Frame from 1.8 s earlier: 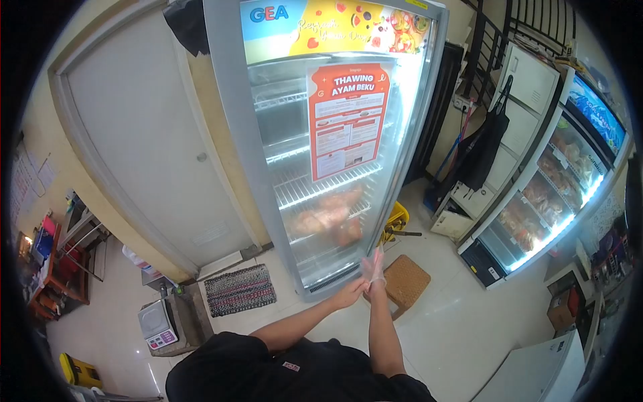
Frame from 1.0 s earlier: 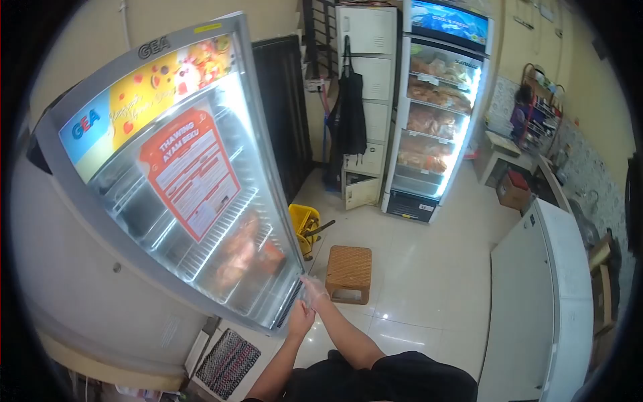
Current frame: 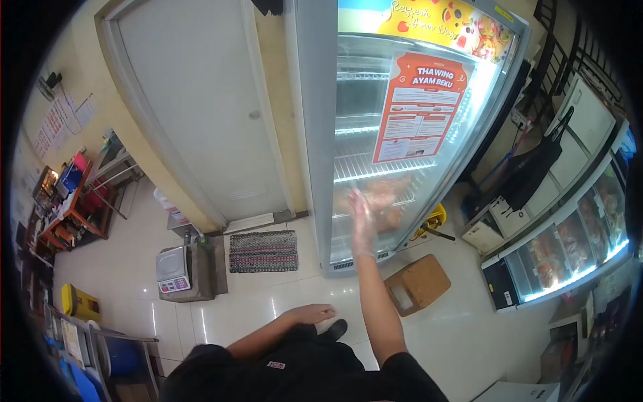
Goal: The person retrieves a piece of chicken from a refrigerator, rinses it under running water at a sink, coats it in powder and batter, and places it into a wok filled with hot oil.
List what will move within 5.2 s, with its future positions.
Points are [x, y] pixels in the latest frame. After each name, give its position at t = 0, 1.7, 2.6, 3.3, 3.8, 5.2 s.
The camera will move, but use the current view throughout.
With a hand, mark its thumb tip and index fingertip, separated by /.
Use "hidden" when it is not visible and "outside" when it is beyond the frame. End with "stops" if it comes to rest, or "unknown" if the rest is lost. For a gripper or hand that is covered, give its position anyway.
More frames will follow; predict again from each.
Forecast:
metal tray with cling film: hidden [430, 94] [453, 157] [351, 247] [313, 269] [269, 275]
clear plastic bag of chicken: hidden hidden [452, 173] [345, 264] [295, 283] [258, 281]
left hand: [334, 316]/[334, 314] [419, 113]/[418, 109] [395, 161]/[406, 167] [312, 281]/[318, 256] [286, 299]/[289, 277] [259, 303]/[249, 284]
right hand: [360, 201]/[355, 192] [426, 298]/[423, 298] [488, 205]/[483, 192] [421, 238]/[423, 228] [292, 311]/[286, 301] [273, 276]/[275, 275]

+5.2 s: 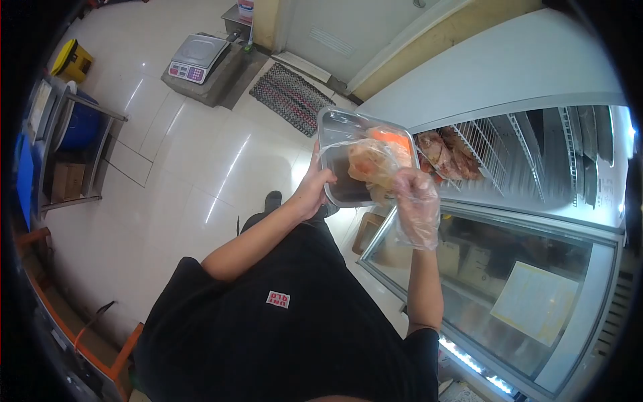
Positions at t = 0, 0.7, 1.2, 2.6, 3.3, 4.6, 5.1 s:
metal tray with cling film: [366, 159] [368, 153] [362, 149] [336, 135] [335, 141] [332, 139] [345, 146]
clear plastic bag of chicken: [372, 166] [360, 164] [366, 165] [334, 153] [336, 160] [332, 158] [342, 164]
left hand: [332, 178]/[322, 143] [343, 173]/[324, 137] [336, 170]/[318, 135] [322, 162]/[292, 136] [323, 168]/[293, 142] [316, 171]/[288, 139] [319, 180]/[298, 135]
right hand: [398, 179]/[399, 179] [373, 201]/[356, 187] [393, 179]/[399, 176] [354, 203]/[339, 177] [353, 199]/[351, 189] [337, 187]/[341, 185] [338, 187]/[338, 173]

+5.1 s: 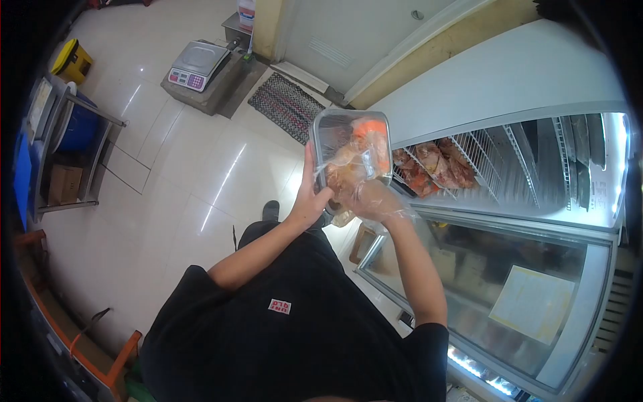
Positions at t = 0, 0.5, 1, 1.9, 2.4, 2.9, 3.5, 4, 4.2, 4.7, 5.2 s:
metal tray with cling film: [352, 158] [343, 146] [333, 146] [331, 144] [336, 141] [224, 196] [238, 204] [259, 187] [285, 148] [332, 113] [365, 122]
clear plastic bag of chicken: [348, 175] [349, 163] [348, 157] [339, 163] [328, 159] [225, 214] [238, 221] [259, 209] [287, 166] [330, 116] [361, 119]
raw chicken drumstick: hidden hidden hidden [345, 203] [315, 180] [306, 173] [309, 173] [326, 176] [362, 163] [323, 138] [359, 151]
left hand: [326, 190]/[306, 146] [323, 180]/[300, 140] [322, 173]/[292, 139] [320, 159]/[298, 144] [305, 173]/[313, 170] [223, 232]/[224, 227] [228, 233]/[228, 230] [244, 228]/[244, 224] [274, 188]/[271, 176] [315, 154]/[289, 123] [337, 156]/[323, 129]
right hand: [344, 198]/[344, 184] [367, 182]/[372, 178] [369, 178]/[371, 175] [383, 170]/[379, 170] [363, 198]/[355, 209] [312, 189]/[315, 191] [306, 177]/[314, 178] [329, 185]/[326, 181] [360, 173]/[360, 176] [317, 151]/[324, 141] [347, 153]/[343, 138]

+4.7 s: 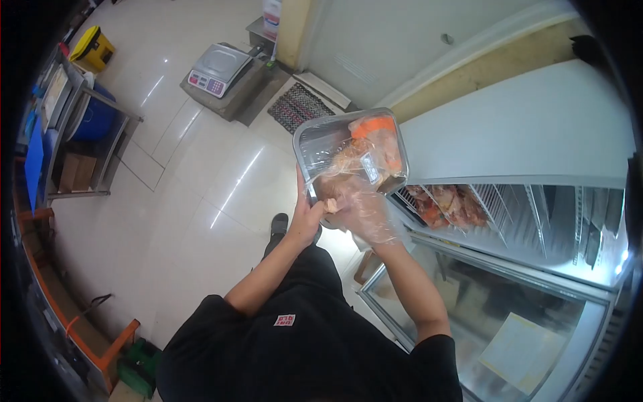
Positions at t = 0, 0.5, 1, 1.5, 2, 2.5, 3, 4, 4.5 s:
metal tray with cling film: [351, 161] [384, 173] [435, 256] [544, 281] [554, 243] hidden hidden hidden hidden
clear plastic bag of chicken: [348, 169] [380, 178] [419, 254] [532, 287] hidden hidden hidden hidden hidden
raw chicken drumstick: [338, 203] [373, 223] hidden hidden hidden hidden hidden [60, 147] hidden
left hand: [329, 205]/[305, 166] [350, 208]/[340, 174] [382, 262]/[395, 236] [521, 298]/[527, 276] [553, 266]/[553, 243] [483, 268]/[490, 254] [376, 275]/[381, 266] [79, 153]/[81, 145] unknown
right hand: [331, 205]/[339, 194] [361, 214]/[358, 196] [462, 348]/[470, 339] outside outside [489, 352]/[492, 349] [474, 360]/[477, 353] [96, 110]/[94, 113] unknown

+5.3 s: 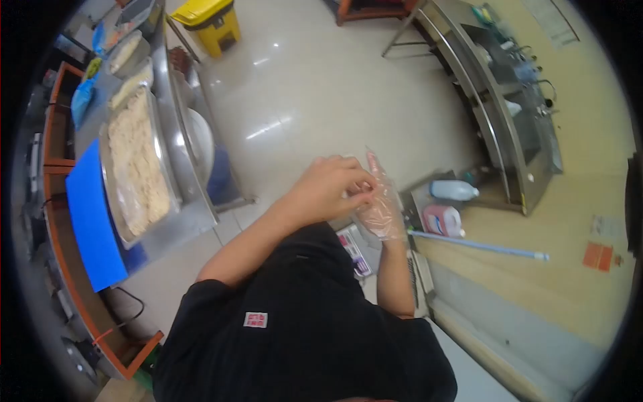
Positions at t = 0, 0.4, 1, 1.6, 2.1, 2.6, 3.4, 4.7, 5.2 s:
raw chicken drumstick: [362, 191] [395, 89] [416, 14] [521, 68] [525, 69] [525, 60] [522, 58] stops
left hand: [365, 197]/[370, 186] [365, 83]/[365, 79] [414, 11]/[415, 8] [491, 27]/[491, 28] [517, 54]/[518, 53] [519, 61]/[519, 62] [494, 35]/[493, 38] [485, 30]/[485, 33] [483, 28]/[482, 31]
right hand: [357, 189]/[380, 157] [349, 87]/[357, 65] [412, 15]/[415, 11] [525, 71]/[525, 74] [529, 73]/[528, 75] [526, 61]/[527, 63] stops

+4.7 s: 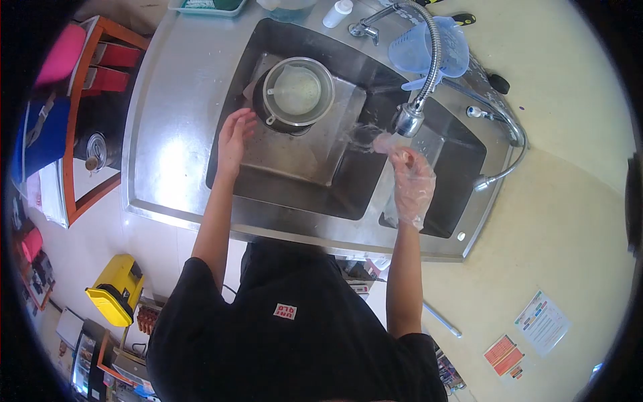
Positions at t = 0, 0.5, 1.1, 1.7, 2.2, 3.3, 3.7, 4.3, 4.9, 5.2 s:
raw chicken drumstick: [387, 144] [386, 151] [372, 140] [386, 139] [384, 136] [390, 185] [470, 186] [495, 204] [458, 206] [459, 173]
left hand: [242, 117]/[249, 110] [234, 122]/[240, 115] [231, 131]/[236, 123] [233, 130]/[238, 122] [234, 129]/[238, 120] [374, 54]/[387, 48] [376, 36]/[391, 30] [269, 113]/[266, 95] [214, 165]/[211, 147] [194, 245]/[186, 228]
right hand: [396, 158]/[403, 153] [397, 160]/[405, 155] [384, 146]/[394, 146] [405, 165]/[400, 156] [407, 159]/[401, 149] [406, 192]/[409, 189] [460, 209]/[463, 213] [490, 234]/[489, 233] [466, 223]/[460, 225] [459, 202]/[458, 194]

